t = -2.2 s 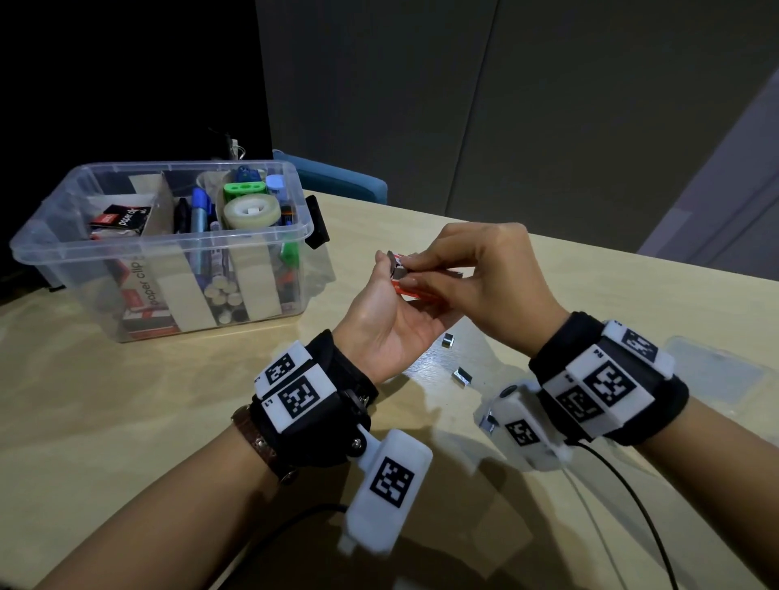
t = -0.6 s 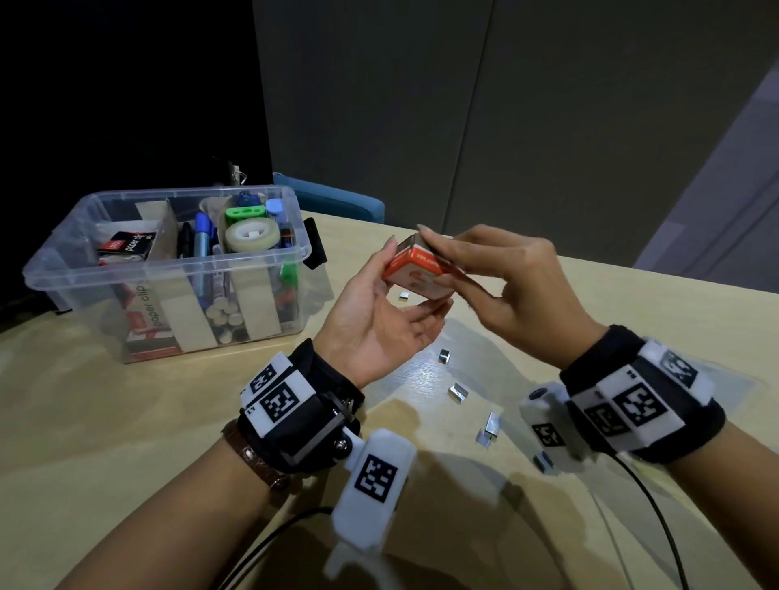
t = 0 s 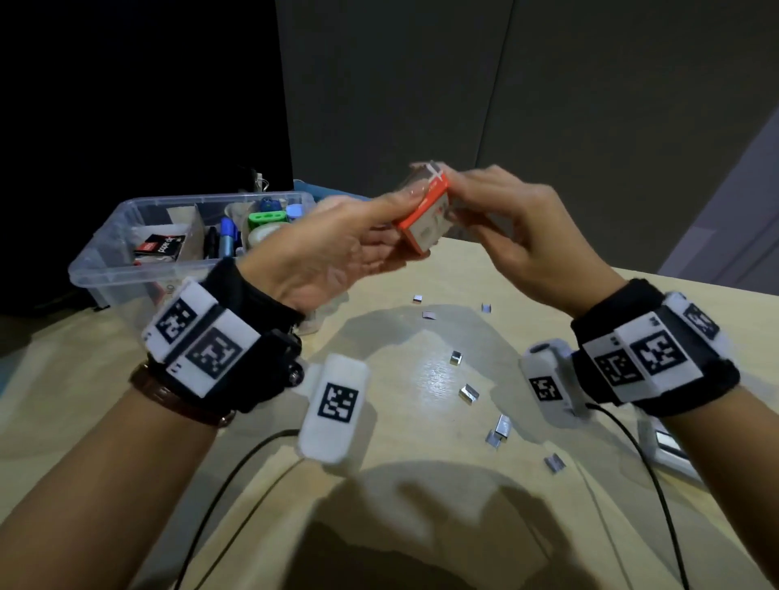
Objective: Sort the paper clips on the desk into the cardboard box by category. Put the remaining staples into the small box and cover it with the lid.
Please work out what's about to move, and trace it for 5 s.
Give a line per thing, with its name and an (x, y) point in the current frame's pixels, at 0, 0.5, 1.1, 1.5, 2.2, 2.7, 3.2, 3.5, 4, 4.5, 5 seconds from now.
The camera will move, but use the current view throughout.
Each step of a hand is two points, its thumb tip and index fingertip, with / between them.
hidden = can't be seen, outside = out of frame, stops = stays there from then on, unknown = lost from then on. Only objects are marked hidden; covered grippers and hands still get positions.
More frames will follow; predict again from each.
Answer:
small red cardboard box: (425, 214) (247, 153) (124, 209) (130, 236) (146, 298) (145, 311) stops
left hand: (423, 198)/(429, 227) (273, 125)/(271, 175) (139, 176)/(121, 226) (121, 210)/(101, 254) (111, 259)/(102, 263) (125, 257)/(109, 270) (245, 171)/(227, 186) (450, 298)/(450, 274) (461, 374)/(456, 365) (556, 371)/(572, 358) (670, 417)/(643, 414)
right hand: (463, 214)/(434, 168) (253, 145)/(239, 111) (129, 207)/(101, 177) (137, 236)/(100, 215) (133, 250)/(140, 258) (124, 252)/(147, 237) (272, 152)/(279, 148) (488, 274)/(501, 281) (504, 443)/(502, 424) (583, 446)/(595, 446) (766, 464)/(773, 461)

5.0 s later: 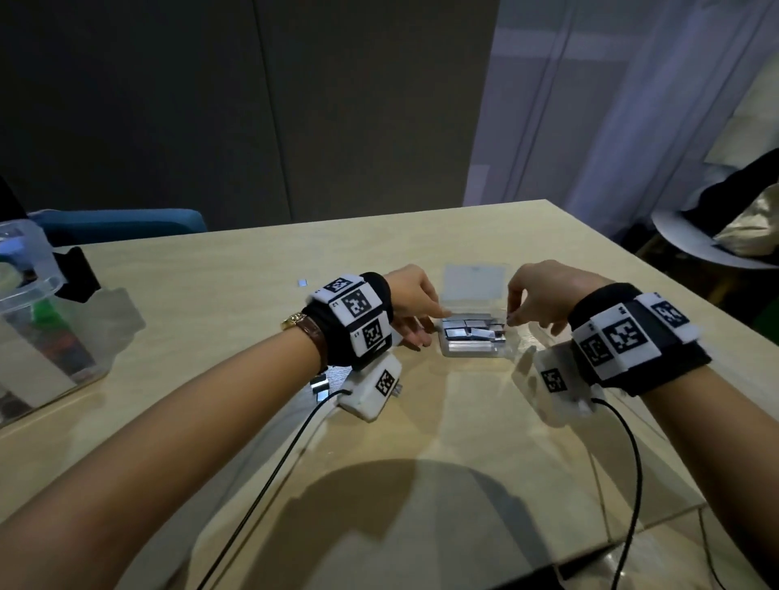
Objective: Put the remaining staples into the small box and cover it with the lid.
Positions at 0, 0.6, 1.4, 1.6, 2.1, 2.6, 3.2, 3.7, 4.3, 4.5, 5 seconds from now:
small clear plastic staple case with hinged lid: (472, 335) (441, 318) (252, 342) (251, 343) (253, 345) (251, 348) (254, 347) stops
short staple strip: (293, 366) (293, 366) (293, 366) (293, 366) (293, 366) (293, 366) (293, 366) (293, 366) (331, 357) (328, 357) (295, 386)
left hand: (448, 314)/(436, 321) (432, 340)/(406, 312) (230, 365)/(213, 333) (234, 361)/(212, 328) (237, 357)/(214, 323) (269, 314)/(256, 307) (362, 341)/(348, 321) (352, 302)/(346, 301) (250, 297)/(260, 287) (249, 296)/(259, 286) (274, 308)/(283, 319)
right hand: (508, 320)/(514, 316) (459, 286)/(464, 292) (269, 316)/(277, 310) (280, 323)/(277, 315) (281, 344)/(276, 333) (328, 271)/(323, 268) (444, 315)/(451, 310) (395, 294)/(390, 288) (339, 362)/(329, 349) (335, 362)/(324, 352) (305, 296)/(301, 282)

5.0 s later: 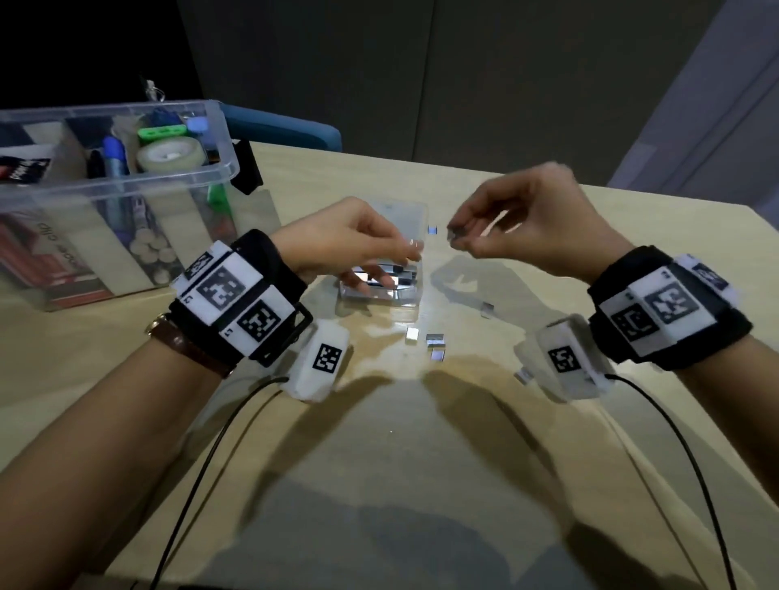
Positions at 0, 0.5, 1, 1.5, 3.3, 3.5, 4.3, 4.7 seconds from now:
short staple strip: hidden (421, 210) (417, 203) (400, 228) hidden hidden hidden (395, 245)
left hand: (421, 250)/(421, 264) (418, 216)/(430, 222) (409, 214)/(427, 201) (404, 242)/(399, 230) (486, 238)/(478, 231) (510, 249)/(500, 245) (402, 237)/(398, 231) (394, 241)/(404, 239)
right hand: (456, 246)/(457, 229) (424, 218)/(436, 182) (450, 200)/(450, 171) (475, 186)/(475, 175) (584, 155)/(585, 159) (577, 175)/(582, 177) (453, 321)/(454, 298) (432, 344)/(441, 330)

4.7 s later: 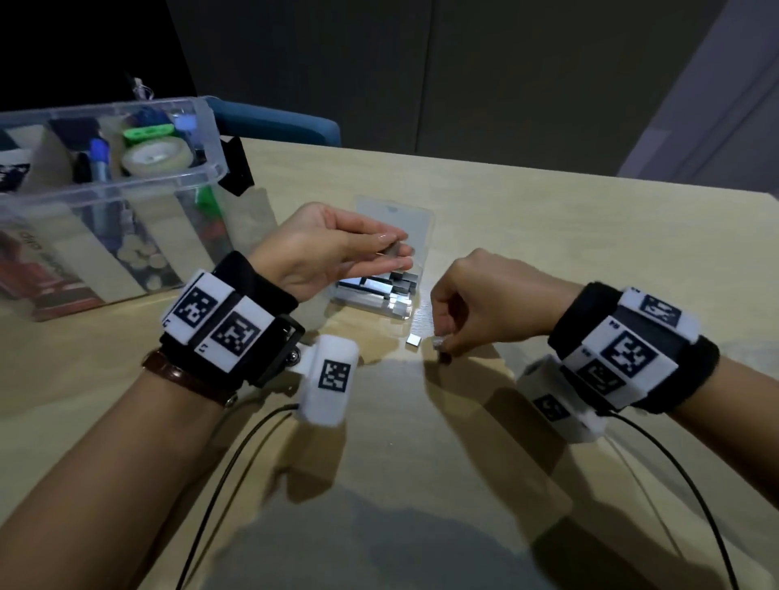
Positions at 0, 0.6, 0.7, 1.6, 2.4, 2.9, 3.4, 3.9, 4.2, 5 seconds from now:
short staple strip: (392, 248) (400, 237) (398, 235) (410, 219) (424, 242) (401, 245) (403, 284) hidden hidden hidden
short staple strip: (414, 341) (414, 341) (414, 341) (414, 341) (414, 341) (414, 341) (414, 341) (413, 339) (412, 347) (428, 279)
short staple strip: (438, 343) (459, 346) (459, 346) (459, 346) (459, 346) (459, 346) (459, 346) (459, 346) (452, 359) (460, 342)
left hand: (390, 243)/(402, 241) (393, 229)/(416, 232) (393, 228)/(413, 229) (403, 228)/(410, 202) (409, 231)/(406, 207) (378, 201)/(352, 191) (372, 223)/(361, 215) (413, 346)/(420, 319) (419, 348)/(408, 341) (427, 289)/(434, 272)
right hand: (433, 351)/(442, 335) (472, 258)/(468, 260) (467, 251)/(476, 248) (441, 232)/(445, 207) (414, 254)/(423, 230) (398, 257)/(402, 243) (404, 267)/(409, 258) (457, 366)/(442, 336) (451, 377)/(447, 358) (464, 359)/(450, 335)

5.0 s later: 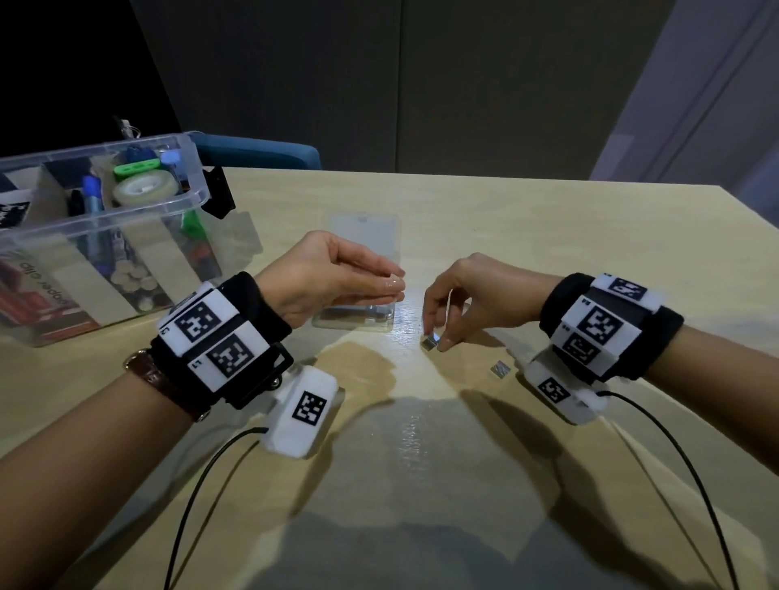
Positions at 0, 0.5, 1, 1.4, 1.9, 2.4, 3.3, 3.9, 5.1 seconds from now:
short staple strip: (396, 280) (397, 266) (398, 252) (409, 267) (411, 271) (411, 269) (382, 294) hidden hidden
short staple strip: (435, 338) (429, 304) (425, 244) (417, 270) (417, 267) (416, 246) (394, 278) hidden hidden
short staple strip: (427, 344) (427, 344) (427, 344) (427, 344) (427, 344) (427, 344) (427, 344) (427, 344) (387, 290)
left hand: (393, 288)/(402, 274) (389, 257)/(394, 247) (389, 247)/(389, 221) (405, 269)/(403, 243) (402, 285)/(415, 278) (394, 279)/(421, 272) (375, 297)/(391, 294) (385, 298)/(391, 293) (388, 302)/(383, 291)
right hand: (438, 353)/(424, 332) (437, 309)/(432, 296) (417, 255)/(418, 185) (415, 282)/(405, 213) (422, 273)/(422, 246) (408, 255)/(422, 232) (388, 279)/(399, 244) (412, 279)/(422, 255) (458, 313)/(448, 296)

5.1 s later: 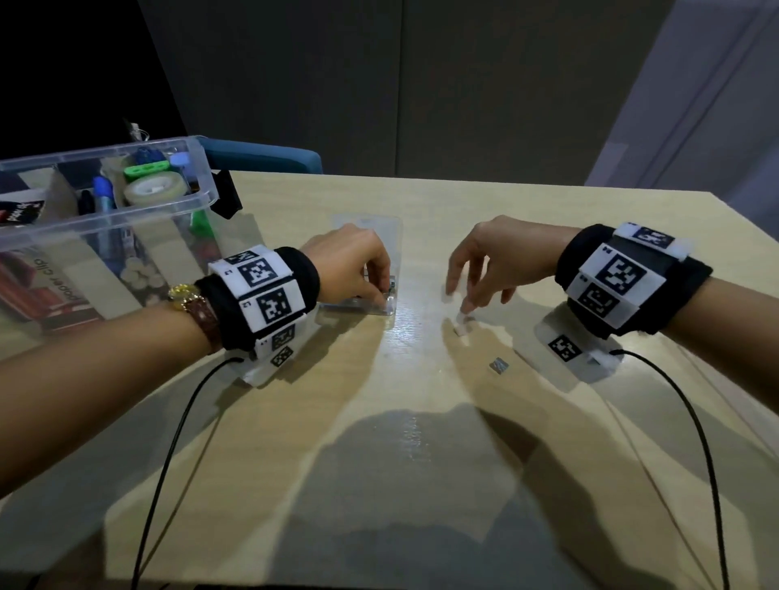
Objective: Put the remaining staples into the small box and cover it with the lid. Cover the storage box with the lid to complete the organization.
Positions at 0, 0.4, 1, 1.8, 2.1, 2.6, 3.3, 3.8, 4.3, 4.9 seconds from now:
small clear plastic staple case with hinged lid: (360, 296) (360, 296) (357, 291) (351, 284) (350, 280) (201, 118) outside outside hidden hidden
short staple strip: (498, 365) (497, 368) (388, 257) hidden hidden hidden hidden hidden hidden hidden
left hand: (390, 301)/(386, 291) (373, 257)/(374, 256) (340, 258)/(339, 243) (348, 294)/(351, 264) (346, 303)/(338, 276) (251, 147)/(237, 155) outside/(10, 192) outside outside/(12, 150) (567, 198)/(557, 207)
right hand: (458, 311)/(449, 295) (496, 373)/(500, 363) (395, 248)/(389, 252) (364, 292)/(362, 259) (374, 302)/(378, 276) (275, 123)/(285, 153) outside (27, 190)/(8, 174) (37, 74)/(30, 87) (619, 160)/(619, 172)

